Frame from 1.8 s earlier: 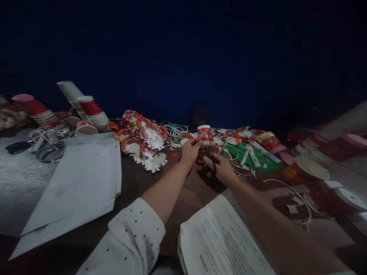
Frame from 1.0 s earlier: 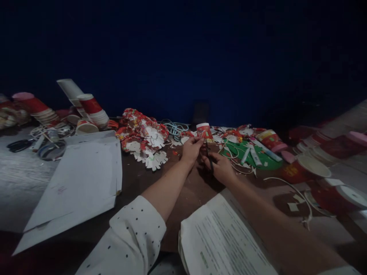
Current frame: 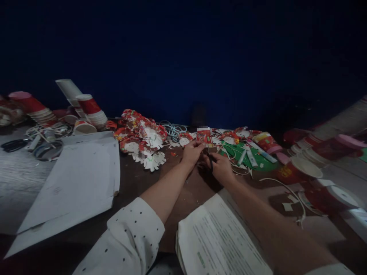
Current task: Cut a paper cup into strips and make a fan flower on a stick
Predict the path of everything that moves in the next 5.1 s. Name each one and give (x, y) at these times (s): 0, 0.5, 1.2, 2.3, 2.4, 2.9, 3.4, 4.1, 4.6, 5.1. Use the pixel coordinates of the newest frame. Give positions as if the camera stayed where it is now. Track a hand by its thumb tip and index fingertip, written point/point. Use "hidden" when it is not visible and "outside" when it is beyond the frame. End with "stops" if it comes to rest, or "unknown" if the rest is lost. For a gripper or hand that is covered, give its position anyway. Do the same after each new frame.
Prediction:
red and white paper cup with cut strips: (205, 137) (204, 138) (203, 138) (203, 138) (202, 138) (200, 135) (205, 131) (198, 132) (203, 136) (212, 144)
black-handled scissors: (209, 156) (208, 155) (208, 156) (208, 156) (207, 156) (221, 148) (228, 149) (223, 153) (227, 146) (231, 142)
left hand: (206, 143)/(204, 146) (206, 142)/(204, 146) (207, 143)/(204, 147) (206, 142)/(204, 144) (204, 140)/(201, 142) (198, 136)/(195, 137) (189, 136)/(190, 135) (186, 135)/(189, 135) (189, 136)/(192, 136) (195, 139)/(197, 139)
right hand: (204, 156)/(202, 157) (204, 157)/(201, 158) (204, 157)/(201, 157) (205, 157)/(202, 159) (202, 159)/(202, 160) (214, 153)/(222, 148) (221, 158)/(231, 150) (221, 160)/(226, 157) (224, 144)/(224, 140) (226, 141)/(222, 142)

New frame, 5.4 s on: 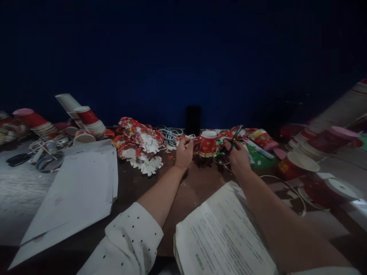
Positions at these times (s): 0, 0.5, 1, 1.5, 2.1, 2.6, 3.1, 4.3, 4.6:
red and white paper cup with cut strips: (208, 143) (217, 145) (217, 148) (210, 150) (208, 148) (207, 148) (202, 144) stops
black-handled scissors: (233, 141) (233, 141) (236, 144) (228, 145) (227, 145) (226, 144) (226, 155) hidden hidden
left hand: (194, 139)/(192, 141) (213, 156)/(215, 155) unknown
right hand: (225, 139)/(225, 140) (225, 138)/(225, 139) (228, 141)/(225, 139) (222, 145)/(223, 138) (222, 145)/(222, 138) (219, 147)/(221, 137) (224, 156)/(230, 148) (216, 150)/(215, 143) (207, 156)/(212, 134)

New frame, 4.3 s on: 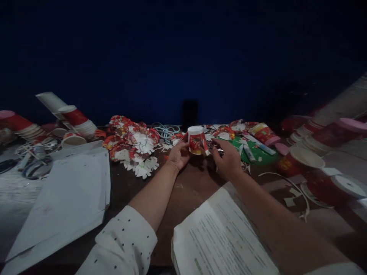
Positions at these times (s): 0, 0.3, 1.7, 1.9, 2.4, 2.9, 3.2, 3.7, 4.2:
red and white paper cup with cut strips: (197, 140) (196, 142) (204, 150) (204, 151) (197, 154) (200, 157) (198, 158) (201, 158) (203, 158)
left hand: (190, 143)/(192, 133) (194, 144)/(192, 132) (195, 164)/(192, 141) (196, 162)/(199, 137) (187, 156)/(195, 147) (192, 157)/(201, 149) (189, 158)/(199, 148) (193, 160)/(203, 152) (193, 160)/(202, 150)
right hand: (215, 148)/(213, 140) (205, 155)/(210, 132) (213, 147)/(210, 136) (213, 149)/(207, 139) (202, 155)/(199, 145) (202, 160)/(199, 143) (203, 160)/(198, 142) (204, 157)/(199, 144) (205, 154)/(202, 142)

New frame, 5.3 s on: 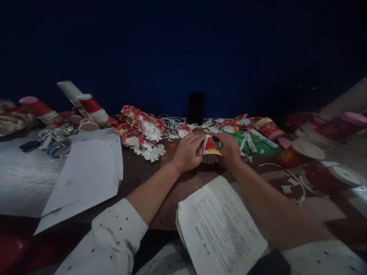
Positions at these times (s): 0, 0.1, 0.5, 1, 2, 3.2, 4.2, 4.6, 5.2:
red and white paper cup with cut strips: (210, 147) (210, 148) (210, 148) (208, 149) (204, 151) (197, 150) (199, 149) (198, 150) (199, 152)
left hand: (201, 154)/(208, 137) (203, 156)/(210, 138) (205, 154)/(209, 138) (198, 144)/(201, 141) (198, 145)/(196, 142) (192, 143)/(195, 136) (191, 144)/(193, 142) (190, 143)/(195, 130) (195, 147)/(198, 135)
right hand: (212, 143)/(210, 136) (212, 142)/(210, 135) (212, 142)/(210, 136) (211, 142)/(209, 137) (208, 142)/(203, 137) (204, 146)/(199, 135) (206, 146)/(202, 142) (206, 142)/(203, 142) (207, 143)/(204, 142)

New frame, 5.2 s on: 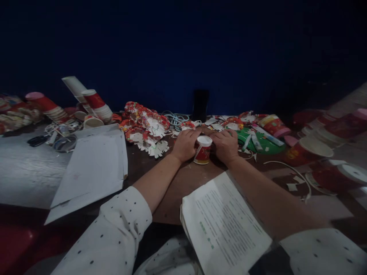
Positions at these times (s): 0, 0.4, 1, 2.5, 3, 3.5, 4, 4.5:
red and white paper cup with cut strips: (203, 149) (204, 149) (201, 148) (202, 154) (201, 153) (199, 156) (200, 156) (207, 157)
left hand: (199, 144)/(202, 132) (201, 148)/(203, 134) (194, 141)/(198, 139) (198, 147)/(198, 145) (197, 139)/(198, 139) (194, 148)/(195, 140) (193, 149)/(204, 140) (199, 158)/(203, 152)
right hand: (211, 139)/(208, 139) (211, 140)/(208, 137) (209, 143)/(206, 135) (208, 147)/(203, 143) (207, 147)/(199, 138) (208, 149)/(198, 143) (207, 152)/(202, 142) (211, 149)/(204, 143)

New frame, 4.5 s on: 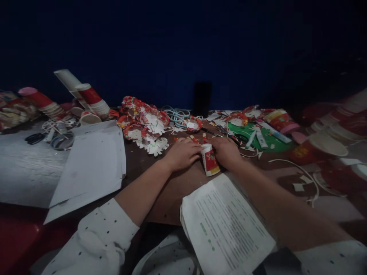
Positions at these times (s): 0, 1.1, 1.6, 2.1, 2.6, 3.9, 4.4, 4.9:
red and white paper cup with cut strips: (209, 155) (199, 154) (198, 152) (198, 155) (198, 154) (198, 156) (199, 156) (201, 156)
left hand: (200, 157)/(204, 150) (191, 151)/(198, 147) (197, 148)/(197, 149) (196, 153)/(196, 154) (196, 154)/(195, 154) (192, 146)/(192, 147) stops
right hand: (213, 147)/(205, 140) (205, 153)/(201, 145) (203, 149)/(201, 149) (202, 153)/(202, 154) (205, 154)/(203, 154) (202, 146)/(203, 146) (204, 145)/(203, 145) (198, 134)/(198, 128)

